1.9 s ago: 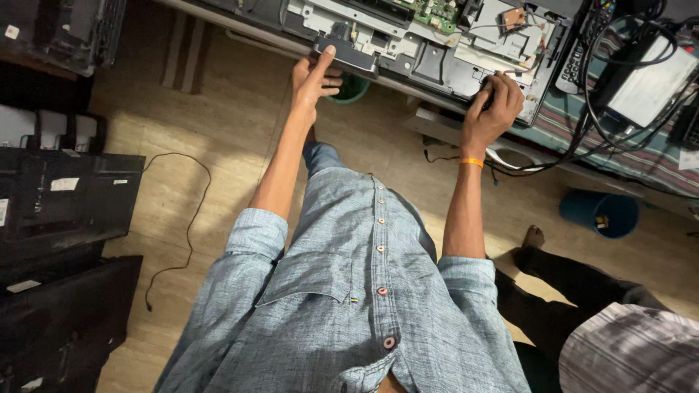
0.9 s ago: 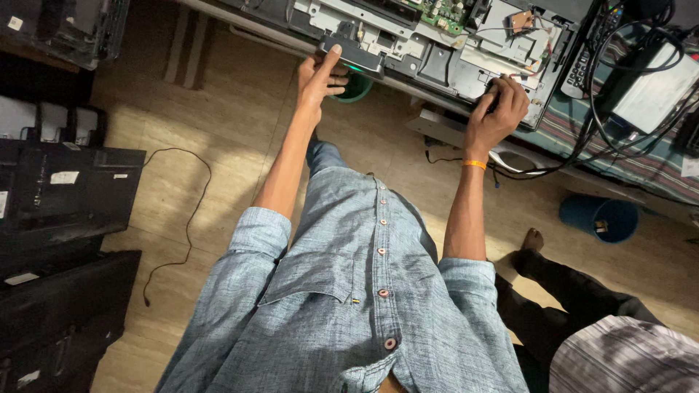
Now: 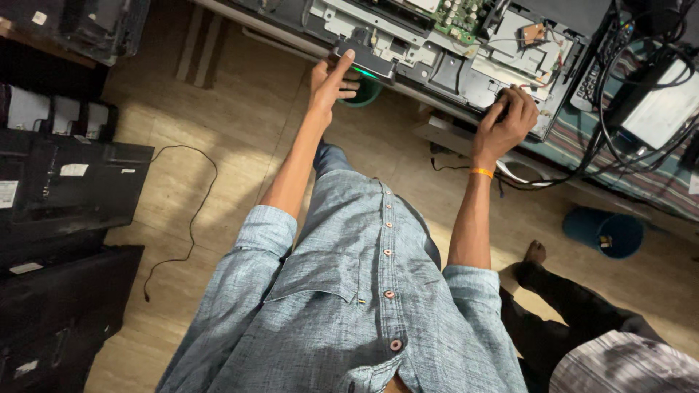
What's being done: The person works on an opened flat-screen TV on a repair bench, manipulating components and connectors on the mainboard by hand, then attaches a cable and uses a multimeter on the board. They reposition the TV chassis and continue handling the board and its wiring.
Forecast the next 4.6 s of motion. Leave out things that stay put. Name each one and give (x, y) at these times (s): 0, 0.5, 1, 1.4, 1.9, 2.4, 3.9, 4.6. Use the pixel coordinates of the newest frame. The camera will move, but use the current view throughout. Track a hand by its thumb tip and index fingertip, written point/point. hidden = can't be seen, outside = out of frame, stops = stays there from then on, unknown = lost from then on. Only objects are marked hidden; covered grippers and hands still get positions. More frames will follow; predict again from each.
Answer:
left hand: (355, 46)/(353, 55) (355, 46)/(354, 58) (353, 39)/(347, 41) (361, 39)/(349, 41) (362, 51)/(353, 56) (323, 43)/(326, 71) (337, 63)/(327, 65) (320, 73)/(327, 81)
right hand: (504, 95)/(507, 85) (503, 97)/(507, 86) (448, 93)/(462, 82) (434, 74)/(449, 61) outside outside (465, 66)/(463, 62) outside

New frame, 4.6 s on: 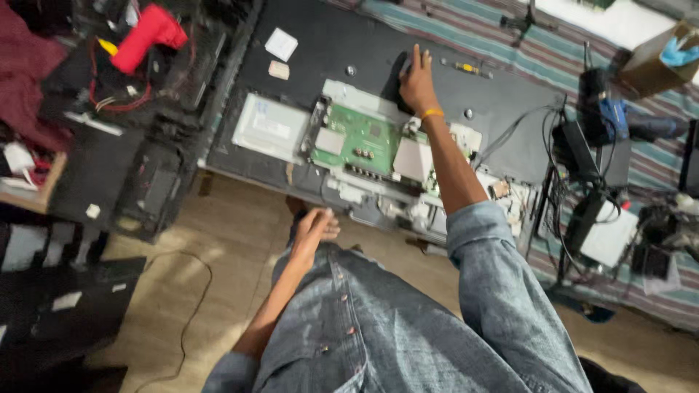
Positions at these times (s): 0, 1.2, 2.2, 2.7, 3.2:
small yellow screwdriver: (467, 69) (467, 69) (506, 52) (534, 63) hidden
left hand: (327, 210)/(332, 212) (310, 208)/(320, 222) (305, 200)/(315, 213) (312, 209)/(315, 214) (311, 209)/(318, 205)
right hand: (396, 61)/(410, 22) (457, 25)/(460, 30) (506, 47)/(509, 40) (574, 124)/(574, 120) (441, 257)/(436, 251)

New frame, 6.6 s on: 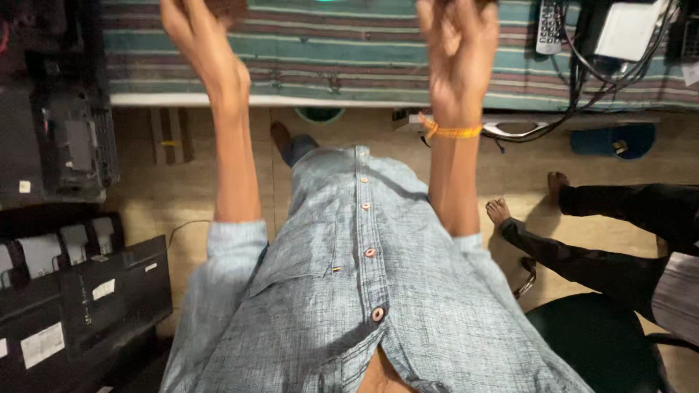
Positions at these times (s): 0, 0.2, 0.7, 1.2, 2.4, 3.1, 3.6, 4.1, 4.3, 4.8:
right hand: outside/(474, 29) (433, 53)/(436, 73) (415, 99)/(411, 102) (411, 105)/(411, 123) (431, 27)/(435, 2) (434, 19)/(438, 12) (467, 10)/outside outside outside outside

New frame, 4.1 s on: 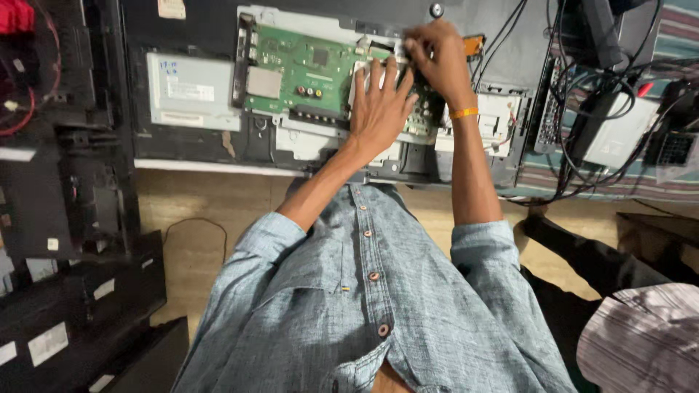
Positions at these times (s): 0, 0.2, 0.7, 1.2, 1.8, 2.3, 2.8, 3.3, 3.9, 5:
flat ribbon cable with connector: (401, 50) (400, 51) (398, 54) hidden hidden hidden (392, 57) (396, 60) (403, 31) (406, 23)
left hand: (414, 98)/(408, 68) (412, 98)/(408, 68) (399, 106)/(398, 82) (398, 93)/(392, 82) (396, 94)/(389, 84) (399, 94)/(389, 82) (407, 96)/(402, 74) (408, 97)/(405, 72) (388, 56)/(399, 37) (408, 28)/(405, 5)
right hand: (411, 42)/(410, 33) (405, 50)/(407, 41) (402, 55)/(400, 46) (389, 54)/(389, 46) (390, 64)/(392, 46) (384, 58)/(389, 49) (392, 55)/(396, 52) (396, 50)/(400, 49) (406, 33)/(407, 31) (409, 26)/(410, 27)

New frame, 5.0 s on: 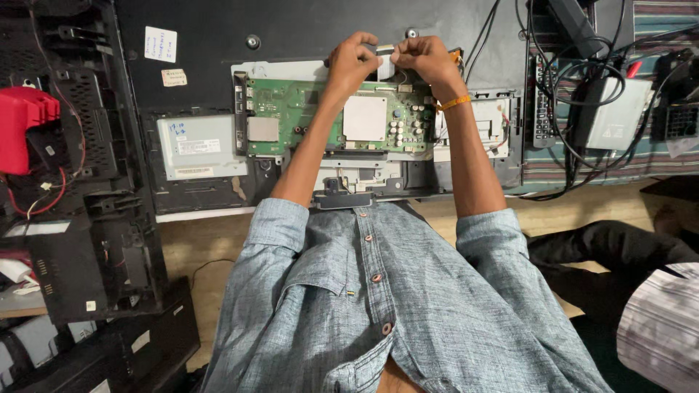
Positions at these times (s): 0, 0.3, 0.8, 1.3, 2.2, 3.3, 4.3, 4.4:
flat ribbon cable with connector: (384, 51) (382, 53) (380, 52) (380, 51) (381, 49) (381, 51) (387, 69) (386, 77)
left hand: (387, 55)/(380, 35) (385, 53)/(379, 31) (386, 53)/(381, 26) (382, 54)/(379, 27) (386, 51)/(379, 27) (384, 52)/(377, 23) (385, 51)/(391, 50) (388, 59)/(381, 61)
right hand: (387, 53)/(389, 54) (375, 45)/(379, 44) (376, 23)/(383, 43) (375, 32)/(379, 43) (386, 15)/(389, 37) (382, 12)/(378, 21) (384, 45)/(387, 56) (381, 64)/(385, 63)

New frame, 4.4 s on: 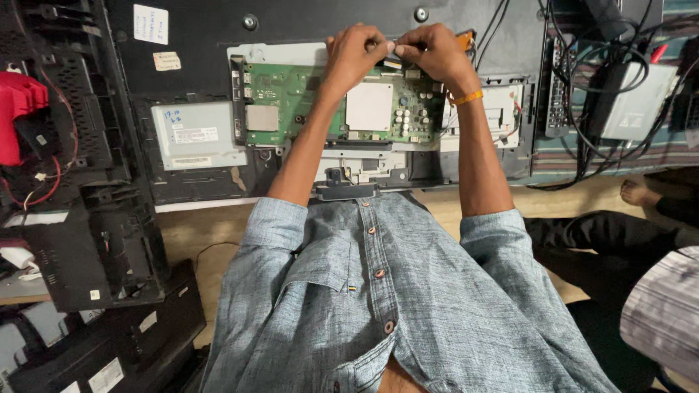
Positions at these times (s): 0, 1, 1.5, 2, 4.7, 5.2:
flat ribbon cable with connector: (392, 59) (392, 59) (392, 65) (393, 63) (389, 81) (388, 84)
left hand: (394, 39)/(387, 42) (390, 47)/(388, 42) (391, 54)/(389, 50) (392, 53)/(392, 49) unknown
right hand: (387, 45)/(391, 43) (392, 51)/(392, 41) (392, 59)/(394, 52) (401, 34)/(405, 35) (399, 66)/(399, 77) (401, 71)/(400, 79)

